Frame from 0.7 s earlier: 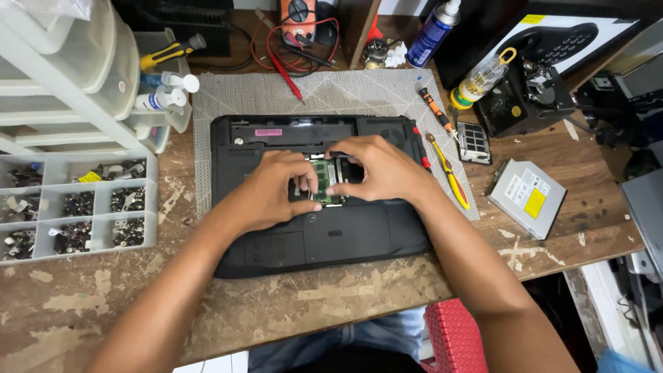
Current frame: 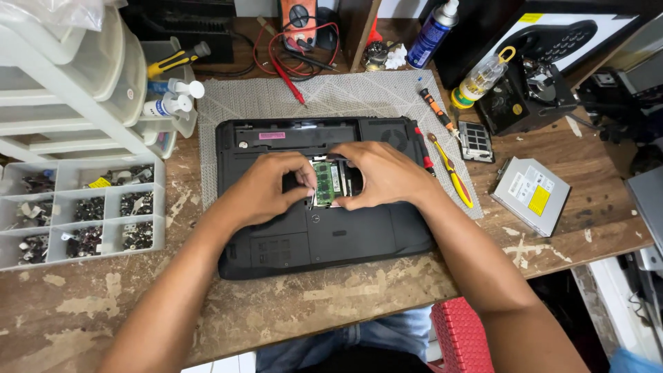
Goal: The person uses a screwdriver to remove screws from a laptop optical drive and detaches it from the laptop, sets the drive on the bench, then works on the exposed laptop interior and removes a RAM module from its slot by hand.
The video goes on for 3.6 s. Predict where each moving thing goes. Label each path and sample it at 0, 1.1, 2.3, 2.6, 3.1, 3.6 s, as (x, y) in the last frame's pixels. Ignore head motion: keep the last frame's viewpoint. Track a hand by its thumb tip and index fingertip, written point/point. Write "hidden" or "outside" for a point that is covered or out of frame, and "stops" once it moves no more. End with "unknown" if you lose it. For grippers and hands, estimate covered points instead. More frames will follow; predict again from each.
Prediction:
left hand: (310, 195)/(311, 187) (297, 184)/(325, 183) (300, 172)/(314, 161) (302, 172)/(314, 161) (324, 268)/(334, 150) (315, 275)/(340, 156)
right hand: (337, 205)/(330, 158) (338, 204)/(329, 159) (337, 206)/(329, 159) (338, 204)/(329, 159) (339, 205)/(334, 163) (337, 206)/(336, 170)

